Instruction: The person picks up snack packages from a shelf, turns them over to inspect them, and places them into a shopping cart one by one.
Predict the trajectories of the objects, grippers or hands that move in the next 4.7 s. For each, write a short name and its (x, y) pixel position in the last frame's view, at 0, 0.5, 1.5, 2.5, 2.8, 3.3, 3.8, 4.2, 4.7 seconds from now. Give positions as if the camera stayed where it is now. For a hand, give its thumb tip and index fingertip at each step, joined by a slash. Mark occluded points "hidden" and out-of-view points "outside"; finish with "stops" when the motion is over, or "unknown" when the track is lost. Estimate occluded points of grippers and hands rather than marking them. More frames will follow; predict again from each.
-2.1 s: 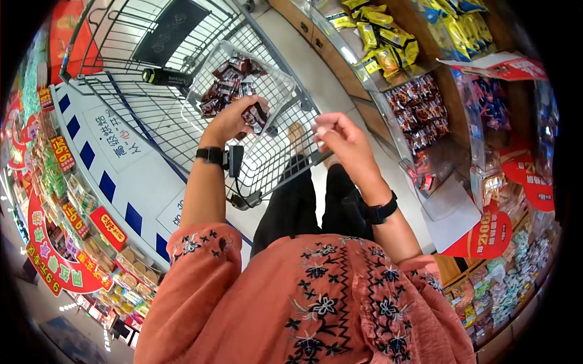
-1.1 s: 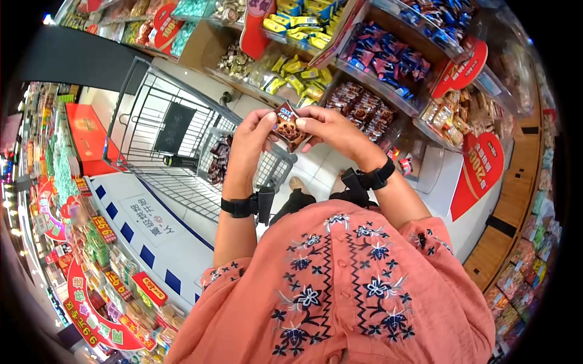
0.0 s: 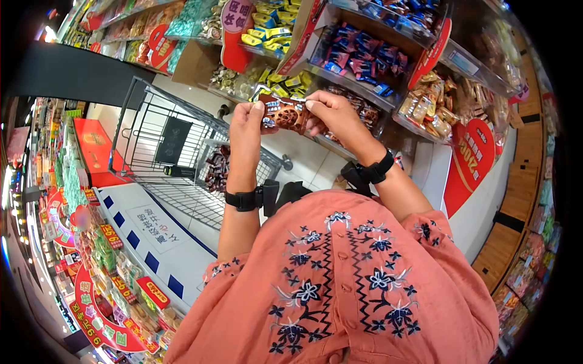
brown cookie packet: (284, 114) (303, 117) (351, 113) hidden hidden hidden hidden hidden hidden
left hand: (259, 102)/(263, 106) (285, 114)/(282, 110) (270, 141)/(269, 141) (235, 166)/(238, 168) (203, 171)/(205, 172) (212, 182)/(206, 180) (210, 183)/(209, 182) (211, 184)/(208, 181) (218, 179)/(213, 181)
right hand: (309, 103)/(303, 107) (328, 110)/(322, 113) (351, 114)/(354, 112) (348, 121)/(355, 120) (310, 121)/(309, 122) (237, 166)/(238, 169) (238, 167)/(238, 170) (241, 168)/(241, 172) (250, 172)/(250, 175)

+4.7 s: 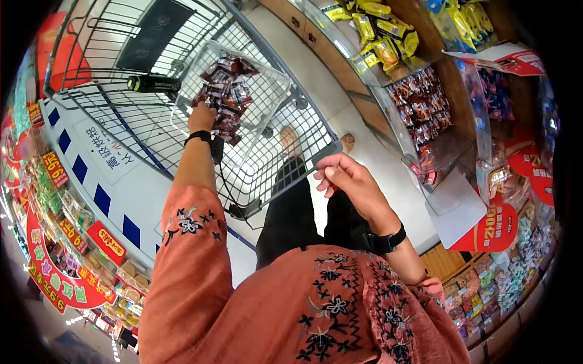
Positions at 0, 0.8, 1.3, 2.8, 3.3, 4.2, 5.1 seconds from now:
brown cookie packet: (206, 102) (406, 223) (470, 235) (425, 124) hidden hidden hidden
left hand: (214, 109)/(204, 108) (392, 241)/(388, 194) (465, 236)/(449, 230) (376, 164)/(359, 150) (279, 141)/(267, 132) (217, 115)/(201, 112) (217, 130)/(236, 116)
right hand: (331, 169)/(320, 167) (450, 218)/(428, 189) (498, 223)/(489, 216) (423, 120)/(423, 117) (434, 123)/(432, 123) (275, 148)/(271, 148) (286, 139)/(281, 119)

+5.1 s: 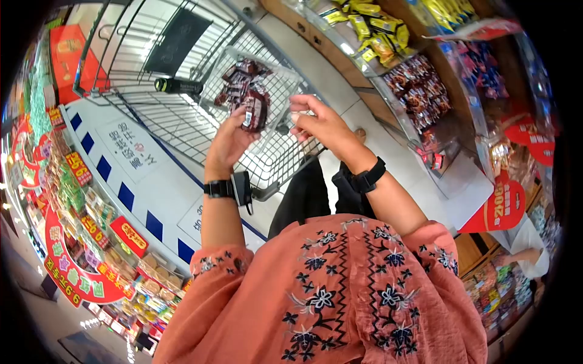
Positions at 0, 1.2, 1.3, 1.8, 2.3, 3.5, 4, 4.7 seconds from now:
brown cookie packet: (253, 113) (445, 148) (445, 144) (437, 136) (433, 126) hidden hidden hidden
left hand: (242, 112)/(256, 103) (434, 141)/(443, 142) (433, 136)/(441, 136) (437, 118)/(430, 116) (425, 122)/(419, 120) (235, 101)/(232, 102) (259, 121)/(244, 116) (241, 114)/(267, 122)
right hand: (295, 114)/(291, 102) (458, 148)/(455, 142) (457, 147)/(455, 140) (450, 141)/(451, 134) (440, 129)/(434, 124) (385, 121)/(380, 119) (313, 130)/(309, 130) (306, 119)/(301, 107)

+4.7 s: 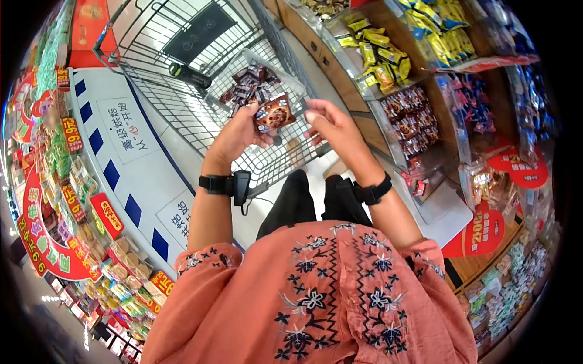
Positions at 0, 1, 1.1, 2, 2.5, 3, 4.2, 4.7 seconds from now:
brown cookie packet: (274, 114) (404, 149) (409, 150) (420, 151) (436, 147) (438, 144) (433, 137) hidden
left hand: (255, 103)/(275, 116) (388, 126)/(384, 122) (393, 125)/(389, 119) (403, 108)/(393, 107) (426, 133)/(415, 128) (430, 127)/(423, 129) (372, 146)/(365, 144) (365, 147)/(358, 144)
right hand: (311, 116)/(308, 108) (432, 143)/(422, 134) (434, 148)/(427, 140) (451, 153)/(441, 155) (462, 152)/(451, 156) (454, 149)/(445, 150) (433, 141)/(436, 136) (436, 140)/(440, 134)

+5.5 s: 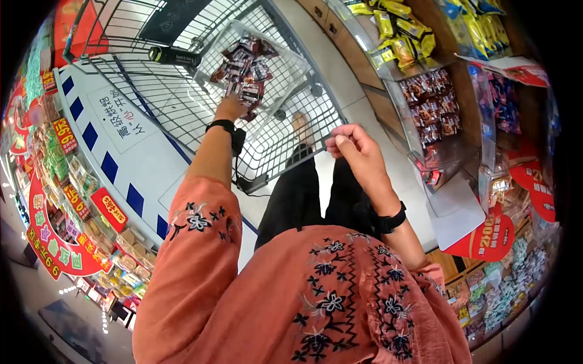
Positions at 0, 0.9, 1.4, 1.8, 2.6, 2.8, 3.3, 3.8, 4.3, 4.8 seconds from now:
brown cookie packet: hidden (260, 93) (424, 179) (481, 244) (488, 255) (488, 249) (474, 219) (468, 139) (450, 125) hidden
left hand: (248, 109)/(235, 98) (253, 92)/(257, 86) (423, 173)/(414, 152) (499, 254)/(507, 231) (516, 245)/(502, 233) (515, 239)/(503, 228) (495, 192)/(484, 186) (442, 149)/(431, 134) (386, 143)/(376, 134) (259, 101)/(254, 100)
right hand: (340, 138)/(333, 135) (351, 127)/(343, 121) (459, 172)/(444, 153) (494, 222)/(483, 215) (508, 253)/(501, 247) (506, 245)/(499, 239) (488, 231)/(486, 211) (466, 145)/(469, 139) (445, 131)/(450, 125) (448, 131)/(449, 124)

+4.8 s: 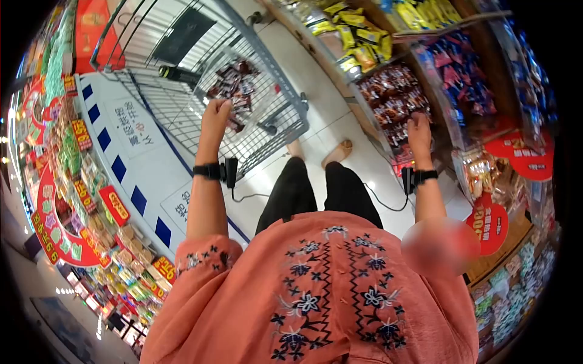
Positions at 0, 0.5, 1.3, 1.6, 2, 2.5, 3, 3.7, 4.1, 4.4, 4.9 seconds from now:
brown cookie packet: hidden hidden (248, 117) (251, 118) (234, 107) (207, 157) (220, 166) (369, 136) (397, 139) (401, 137) (416, 129)
left hand: (229, 101)/(229, 102) (232, 117)/(229, 124) (253, 120)/(239, 115) (254, 122)/(243, 121) (238, 101)/(236, 110) (194, 144)/(217, 156) (196, 159)/(203, 148) (349, 104)/(349, 112) (381, 119)/(375, 118) (400, 135)/(392, 126) (414, 131)/(421, 121)
right hand: (410, 120)/(412, 114) (301, 117)/(297, 119) (287, 123)/(285, 124) (289, 127)/(287, 128) (283, 127)/(283, 120) (205, 145)/(204, 137) (217, 145)/(219, 149) (404, 133)/(394, 134) (419, 156)/(414, 151) (407, 159)/(404, 152) (411, 184)/(405, 177)

